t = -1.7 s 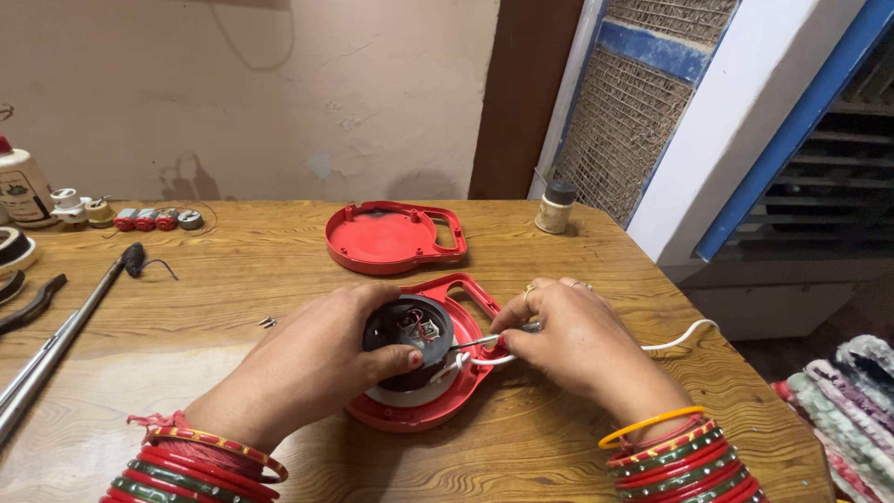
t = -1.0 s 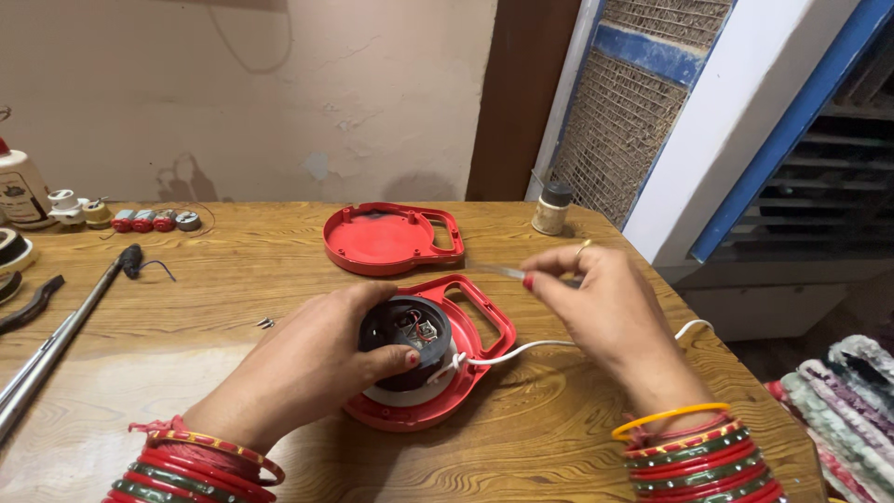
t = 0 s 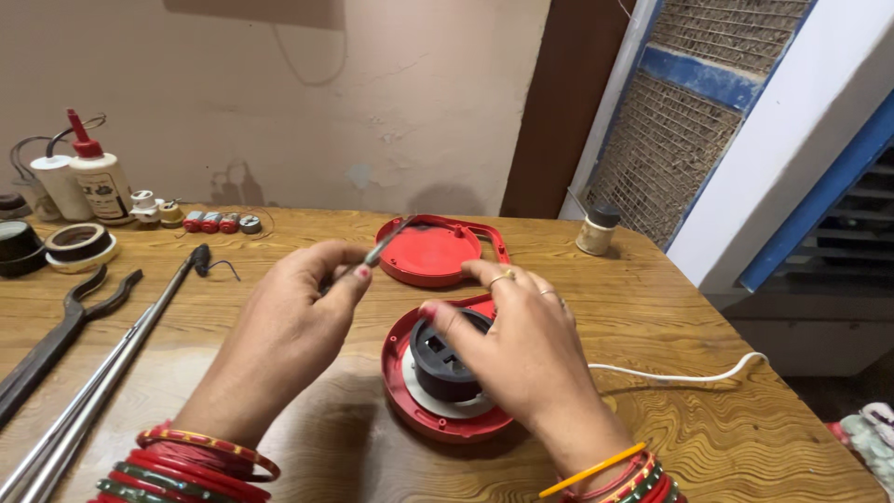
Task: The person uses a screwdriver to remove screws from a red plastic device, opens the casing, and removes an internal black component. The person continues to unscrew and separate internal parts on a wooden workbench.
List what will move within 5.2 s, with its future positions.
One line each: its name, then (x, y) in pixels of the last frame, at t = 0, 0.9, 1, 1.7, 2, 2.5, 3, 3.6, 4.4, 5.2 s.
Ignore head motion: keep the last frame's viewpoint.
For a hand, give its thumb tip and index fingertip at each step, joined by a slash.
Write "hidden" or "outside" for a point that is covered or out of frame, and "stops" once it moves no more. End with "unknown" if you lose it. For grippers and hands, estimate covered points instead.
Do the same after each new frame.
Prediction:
small screwdriver with translucent blue handle: (366, 263) (327, 367) (332, 370) (371, 367) (352, 364) (349, 365) (351, 368) (352, 368) (357, 298) (363, 335)
red reel casing with white socket plate: (447, 380) (453, 384) (453, 386) (453, 386) (452, 386) (453, 388) (452, 388) (454, 389) (472, 383) (455, 379)
black round plastic hub: (448, 356) (454, 359) (454, 360) (453, 362) (455, 364) (456, 365) (457, 365) (457, 365) (471, 367) (453, 362)
left hand: (365, 268)/(367, 263) (324, 377)/(338, 358) (329, 377)/(344, 358) (338, 366)/(360, 365) (335, 374)/(362, 357) (340, 376)/(361, 357) (346, 379)/(354, 361) (335, 378)/(360, 361) (369, 313)/(348, 303) (371, 356)/(351, 355)
right hand: (433, 308)/(478, 261) (431, 414)/(452, 304) (431, 419)/(447, 307) (430, 420)/(444, 310) (431, 425)/(442, 312) (434, 428)/(443, 315) (434, 427)/(442, 319) (431, 432)/(442, 319) (548, 322)/(563, 302) (503, 324)/(512, 290)

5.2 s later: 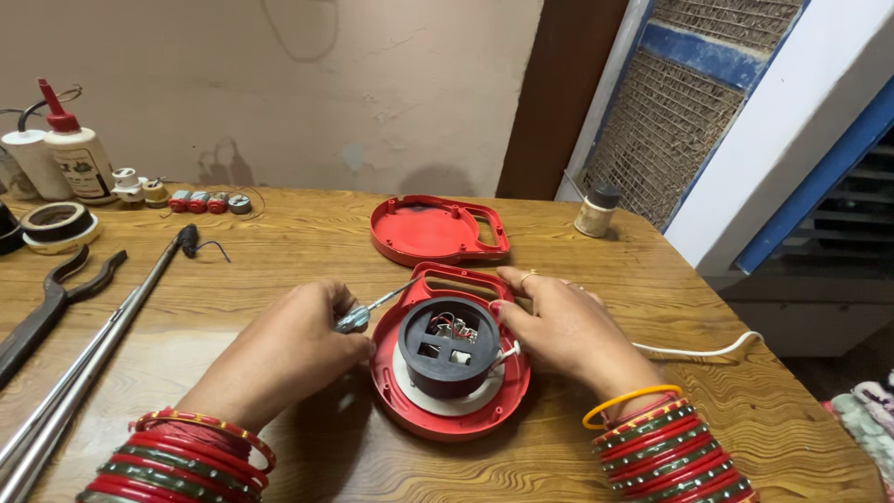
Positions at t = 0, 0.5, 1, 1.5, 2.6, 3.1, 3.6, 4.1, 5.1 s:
small screwdriver with translucent blue handle: (356, 317) (368, 297) (359, 310) (370, 314) (315, 339) (358, 359) stops
left hand: (366, 338)/(345, 337) (377, 316)/(360, 299) (374, 323)/(352, 319) (382, 331)/(359, 320) (304, 334)/(296, 331) (353, 357)/(351, 343) (359, 357)/(356, 346) (359, 347)/(356, 349) (359, 349)/(360, 350)
right hand: (498, 305)/(507, 271) (518, 310)/(533, 326) (512, 306)/(523, 318) (515, 314)/(519, 315) (433, 385)/(451, 303) (439, 392)/(452, 308) (431, 395)/(446, 308) stops

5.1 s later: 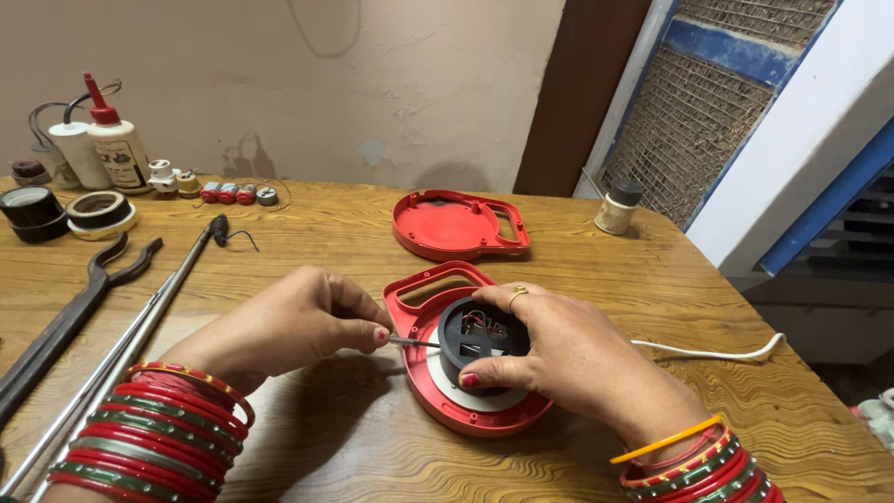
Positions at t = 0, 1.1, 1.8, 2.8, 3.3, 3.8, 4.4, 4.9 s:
small screwdriver with translucent blue handle: (388, 338) (388, 347) (393, 337) (388, 328) (391, 335) (387, 341) (386, 355) (392, 363)
left hand: (389, 334)/(389, 335) (386, 346)/(377, 342) (398, 334)/(393, 339) (390, 328)/(380, 324) (391, 334)/(380, 326) (384, 340)/(374, 336) (392, 353)/(375, 353) (385, 364)/(379, 361)

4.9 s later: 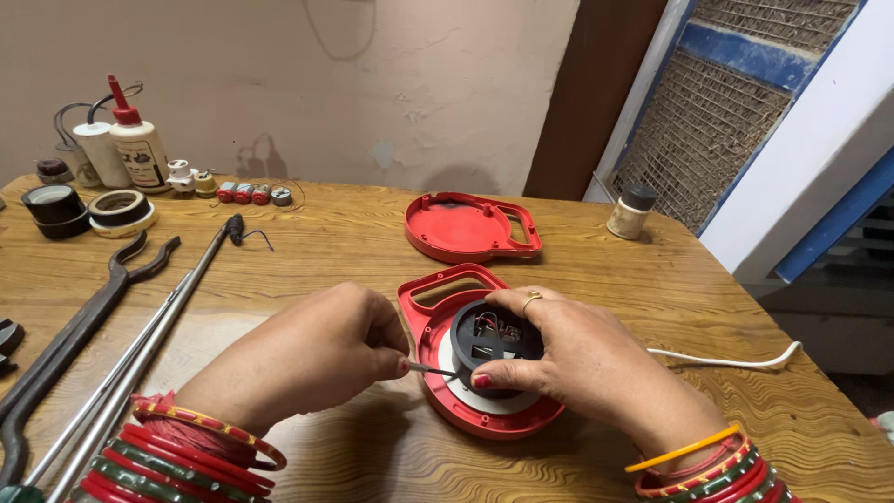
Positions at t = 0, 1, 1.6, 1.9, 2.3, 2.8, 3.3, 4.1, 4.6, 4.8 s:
small screwdriver with translucent blue handle: (407, 365) (385, 281) (407, 323) (403, 307) (386, 312) (400, 303) (371, 291) (403, 360) (394, 361) (389, 361)
red reel casing with white socket plate: (481, 358) (495, 354) (501, 360) (496, 361) (492, 364) (487, 351) stops
left hand: (400, 366)/(393, 363) (387, 291)/(373, 314) (436, 340)/(415, 333) (422, 321)/(410, 322) (409, 333)/(392, 334) (423, 320)/(410, 316) (362, 299)/(359, 293) (391, 361)/(379, 351) (388, 362)/(386, 355) (385, 365)/(383, 361)
right hand: (472, 379)/(488, 295) (526, 283)/(531, 247) (553, 309)/(554, 308) (561, 316)/(562, 312) (559, 325)/(565, 318) (564, 336)/(574, 334) (518, 312)/(526, 276) (480, 370)/(494, 290) stops

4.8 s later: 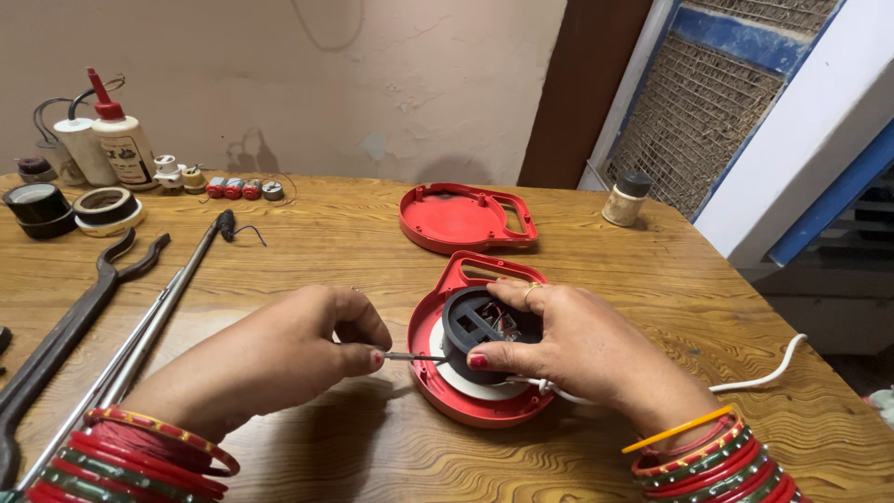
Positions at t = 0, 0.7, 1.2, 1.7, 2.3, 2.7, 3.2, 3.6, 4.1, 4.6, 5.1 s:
small screwdriver with translucent blue handle: (383, 355) (325, 270) (290, 302) (296, 313) stops
red reel casing with white socket plate: (479, 347) (477, 344) (476, 344) (483, 347) (495, 354) (490, 350) (490, 351) (488, 350) (487, 347) (487, 332) (483, 326)
black round plastic hub: (487, 333) (485, 327) (481, 328) (488, 333) (499, 332) (495, 325) (496, 323) (490, 311) (476, 274) (350, 205) (317, 204)
left hand: (379, 360)/(377, 356) (336, 272)/(319, 263) (287, 319)/(283, 305) (456, 298)/(437, 245) (517, 385)/(504, 280) (506, 373)/(502, 267) (501, 366)/(500, 266) (510, 358)/(480, 229) (487, 314)/(452, 186) (378, 234)/(303, 121) (339, 227)/(276, 140)
right hand: (472, 361)/(492, 285) (471, 361)/(491, 286) (476, 323)/(490, 273) (546, 301)/(534, 271) (537, 332)/(527, 289) (535, 336)/(525, 286) (538, 339)/(524, 286) (541, 321)/(531, 280) (542, 306)/(537, 261) (491, 269)/(498, 234) (477, 267)/(481, 237)

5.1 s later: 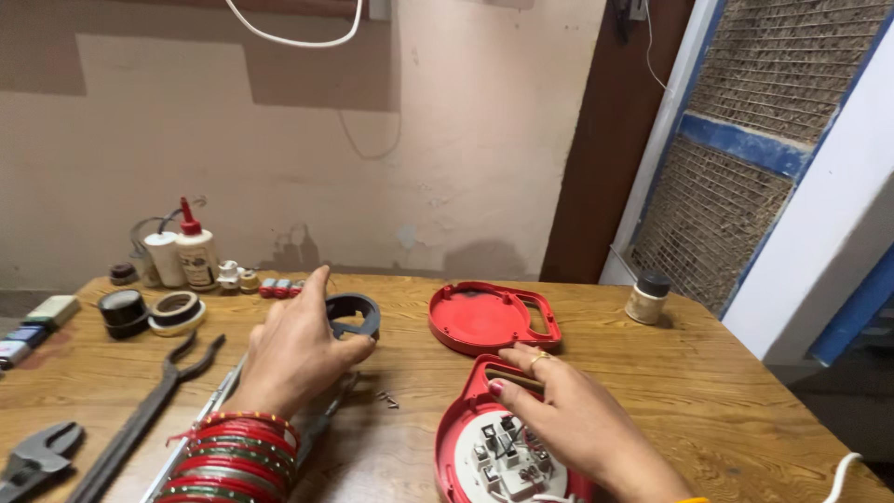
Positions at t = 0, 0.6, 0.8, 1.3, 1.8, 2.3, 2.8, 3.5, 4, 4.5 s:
small screwdriver with translucent blue handle: (332, 405) hidden hidden hidden (323, 422) (306, 437) (354, 421) (418, 394) (430, 389) (420, 390)
red reel casing with white socket plate: (506, 447) (505, 459) (508, 461) (503, 461) (497, 460) (502, 455) (505, 464) (512, 459) (507, 462) (510, 468)
black round plastic hub: (351, 319) (383, 334) (376, 338) stops
left hand: (368, 343)/(319, 264) (406, 352)/(355, 283) (397, 342)/(354, 281) (406, 357)/(376, 310) (328, 427)/(311, 417) (284, 448)/(282, 434) (339, 416)/(331, 407) (424, 398)/(418, 397) (437, 398)/(424, 396) (425, 396)/(408, 381)
right hand: (498, 386)/(503, 350) (509, 395)/(511, 356) (515, 392)/(517, 353) (530, 404)/(530, 375) (535, 430)/(541, 397) (544, 434)/(552, 405) (551, 444)/(556, 411) (556, 420)/(560, 391) (550, 414)/(554, 397) (535, 406)/(545, 392)

